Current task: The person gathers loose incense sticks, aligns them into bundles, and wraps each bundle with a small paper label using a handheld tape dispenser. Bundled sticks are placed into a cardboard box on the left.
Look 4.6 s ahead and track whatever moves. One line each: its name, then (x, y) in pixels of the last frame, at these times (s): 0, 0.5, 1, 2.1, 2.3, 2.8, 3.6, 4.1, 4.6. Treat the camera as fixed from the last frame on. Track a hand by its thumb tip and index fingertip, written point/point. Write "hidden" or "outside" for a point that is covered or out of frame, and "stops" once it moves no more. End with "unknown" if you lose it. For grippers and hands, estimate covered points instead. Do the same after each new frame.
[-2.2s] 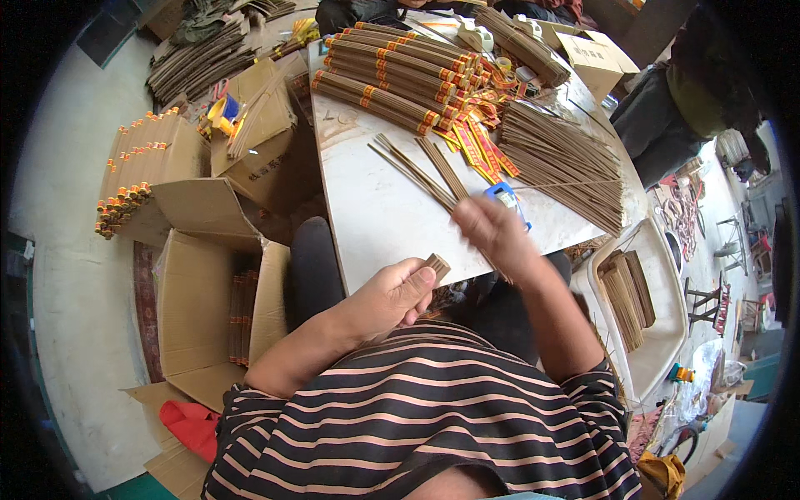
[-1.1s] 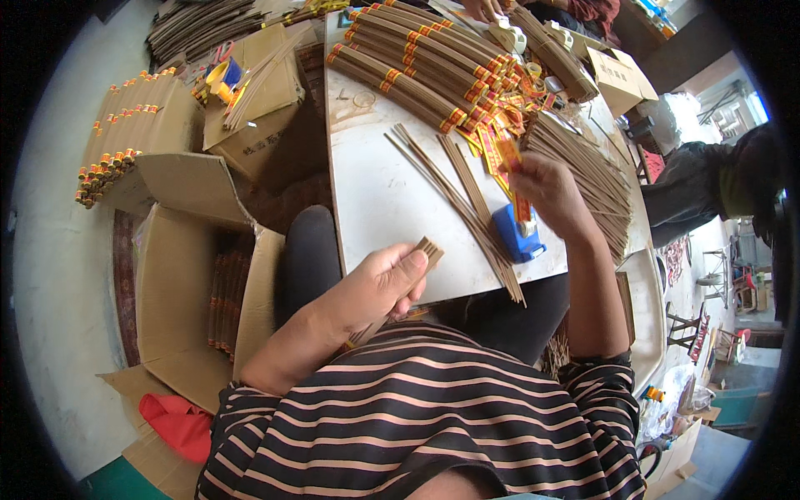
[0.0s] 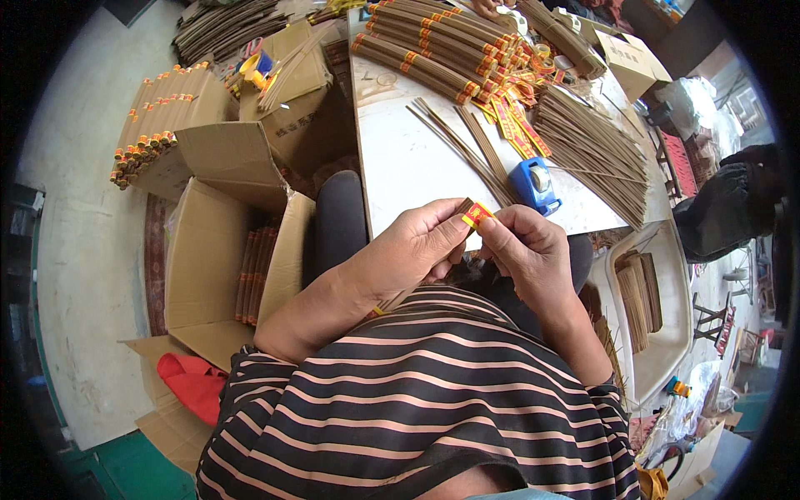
banded incense stick bundle: (415, 275) (414, 274) (419, 271) (433, 266) (434, 266) (450, 268) (453, 291) (452, 300) (455, 302)
red and yellow paper label: (476, 217) (472, 220) (478, 216) (484, 221) (484, 221) (485, 225) (506, 260) (504, 279) (509, 289)
left hand: (467, 216)/(481, 215) (459, 218)/(475, 210) (466, 216)/(482, 212) (473, 220)/(484, 213) (473, 219)/(485, 212) (482, 231)/(475, 205) (505, 261)/(488, 217) (496, 260)/(497, 229) (508, 259)/(516, 237)
right hand: (484, 225)/(481, 235) (477, 230)/(470, 238) (478, 227)/(478, 245) (479, 236)/(484, 241) (478, 235)/(484, 238) (485, 238)/(488, 236) (506, 271)/(495, 252) (511, 280)/(504, 269) (518, 285)/(509, 278)

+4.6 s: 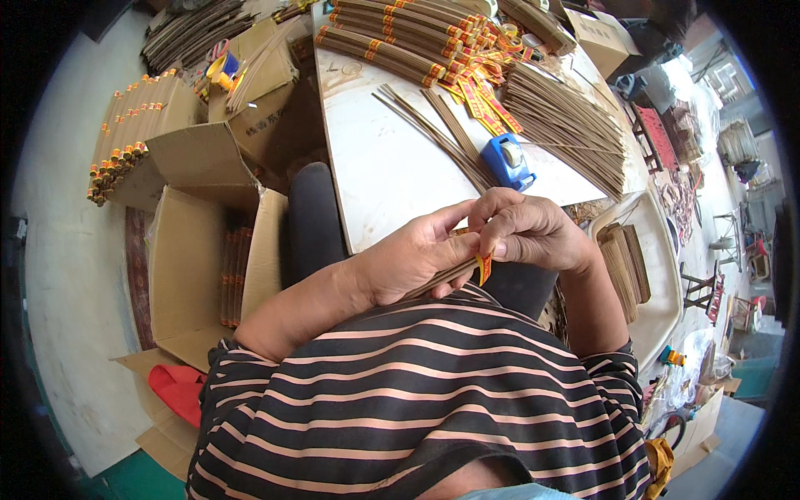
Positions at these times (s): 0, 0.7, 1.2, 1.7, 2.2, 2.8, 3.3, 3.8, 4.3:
banded incense stick bundle: (431, 282) (409, 262) (397, 270) (402, 270) (410, 269) (403, 258) (434, 198) (442, 193) (443, 193)
red and yellow paper label: (482, 262) (454, 209) (456, 212) (462, 214) (463, 214) (466, 199) (501, 125) hidden hidden
left hand: (481, 234)/(489, 212) (448, 203)/(454, 210) (439, 194)/(463, 214) (445, 190)/(467, 219) (461, 219)/(473, 208) (463, 195)/(467, 217) (501, 118)/(502, 136) (490, 112)/(492, 128) (493, 113)/(494, 129)
right hand: (494, 259)/(483, 253) (459, 219)/(465, 225) (462, 224)/(466, 215) (462, 235)/(464, 203) (461, 236)/(467, 214) (517, 170)/(515, 169) (514, 174)/(515, 178) (536, 183)/(531, 181) (525, 192)/(523, 196)

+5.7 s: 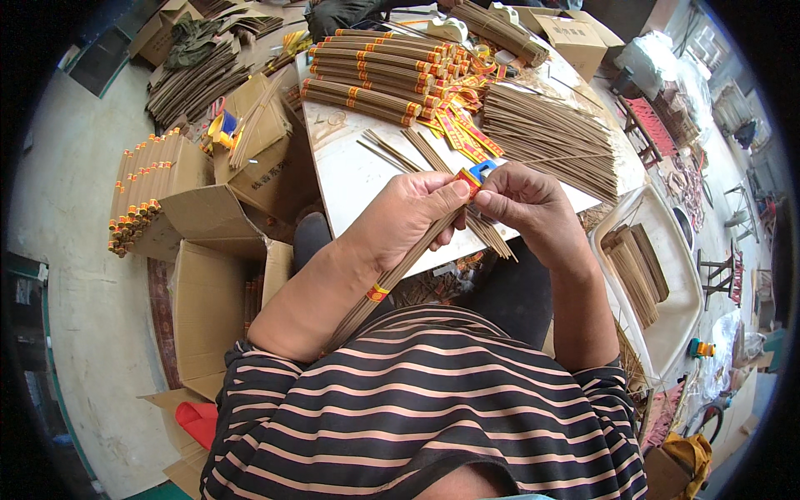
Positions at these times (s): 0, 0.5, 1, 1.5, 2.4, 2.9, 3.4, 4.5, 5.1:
banded incense stick bundle: (398, 271) (396, 275) (400, 284) (401, 288) (402, 292) (406, 289) (405, 280) (369, 178) (365, 206)
red and yellow paper label: (468, 182) (466, 185) (465, 192) (468, 196) (471, 198) (468, 206) (460, 208) (298, 118) (291, 105)
left hand: (464, 182)/(474, 202) (462, 188)/(471, 210) (458, 192)/(469, 214) (453, 191)/(470, 217) (462, 189)/(476, 227) (445, 180)/(473, 221) (436, 177)/(467, 218) (332, 94)/(344, 104) (317, 89)/(329, 111)
right hand: (479, 196)/(480, 204) (473, 196)/(482, 207) (468, 205)/(489, 211) (465, 212)/(486, 211) (468, 221)/(471, 200) (471, 223)/(473, 204) (442, 203)/(438, 190) (385, 226)/(402, 212) (366, 240)/(383, 233)

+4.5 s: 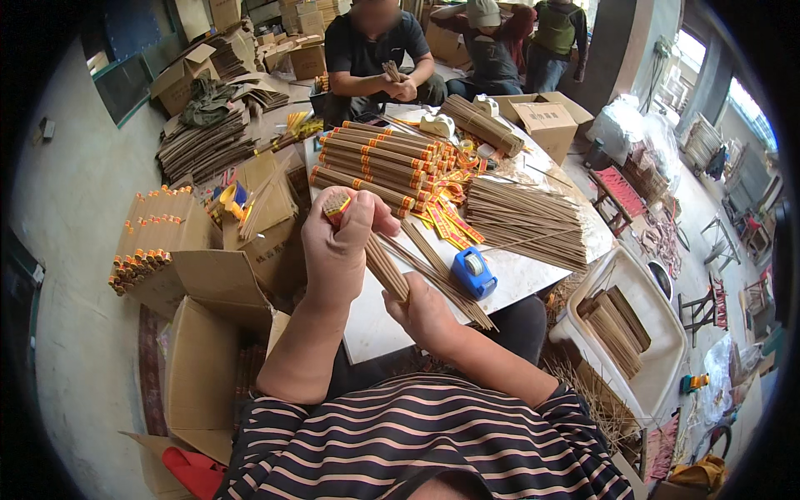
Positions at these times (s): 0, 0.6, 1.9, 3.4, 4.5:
banded incense stick bundle: (379, 260) (376, 282) (192, 334) (246, 392) hidden
red and yellow paper label: (336, 210) (330, 199) (182, 285) (249, 357) hidden
left hand: (364, 196)/(368, 203) (352, 190)/(356, 206) (202, 326)/(198, 330) (248, 380)/(249, 373) (156, 324)/(156, 325)
right hand: (386, 301)/(400, 290) (372, 311)/(385, 307) (377, 294)/(380, 297) (400, 257)/(404, 264) (405, 266)/(408, 270)

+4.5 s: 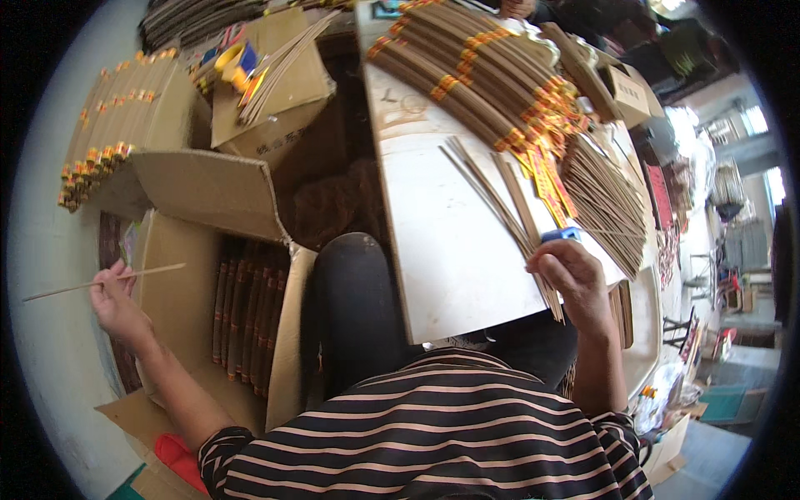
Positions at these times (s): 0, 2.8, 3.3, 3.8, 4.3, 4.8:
bunch of loose incense sticks: hidden (601, 200) (599, 203) (589, 216) (604, 205) (622, 190)
right hand: (545, 258)/(537, 256) (611, 227)/(614, 217) (606, 231)/(611, 224) (598, 251)/(603, 242) (616, 235)/(620, 229) (626, 217)/(632, 214)

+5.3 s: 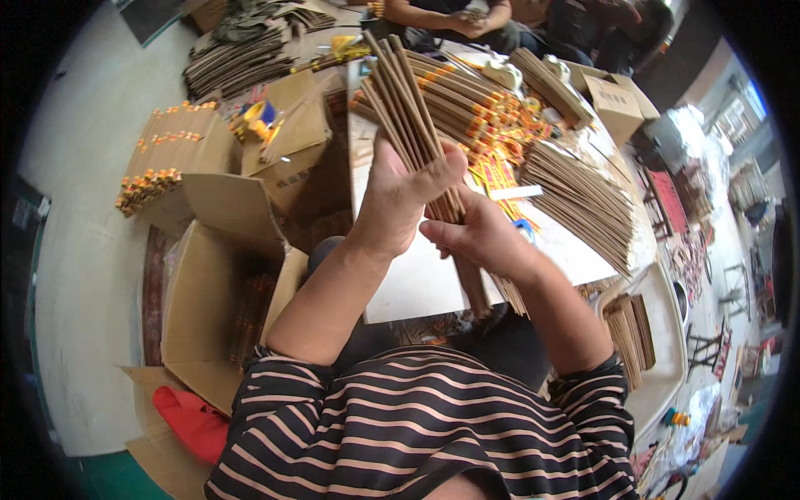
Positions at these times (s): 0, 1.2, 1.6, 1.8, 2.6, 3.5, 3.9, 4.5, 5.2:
bunch of loose incense sticks: (431, 175) (382, 187) (346, 201) (333, 205) (404, 295) (410, 290) (409, 282) stops
left hand: (455, 164)/(442, 129) (393, 122)/(389, 124) (277, 99)/(283, 117) (240, 102)/(247, 126) (393, 247)/(401, 234) (391, 272)/(420, 227) (406, 251)/(415, 227) (409, 249)/(415, 243) (387, 229)/(391, 221)
right hand: (426, 225)/(429, 218) (381, 240)/(390, 220) (413, 305)/(416, 298) (438, 307)/(442, 305) (418, 341)/(412, 339) (431, 337)/(418, 333) (431, 319)/(420, 321) (423, 290)/(430, 290) (603, 378)/(606, 379)

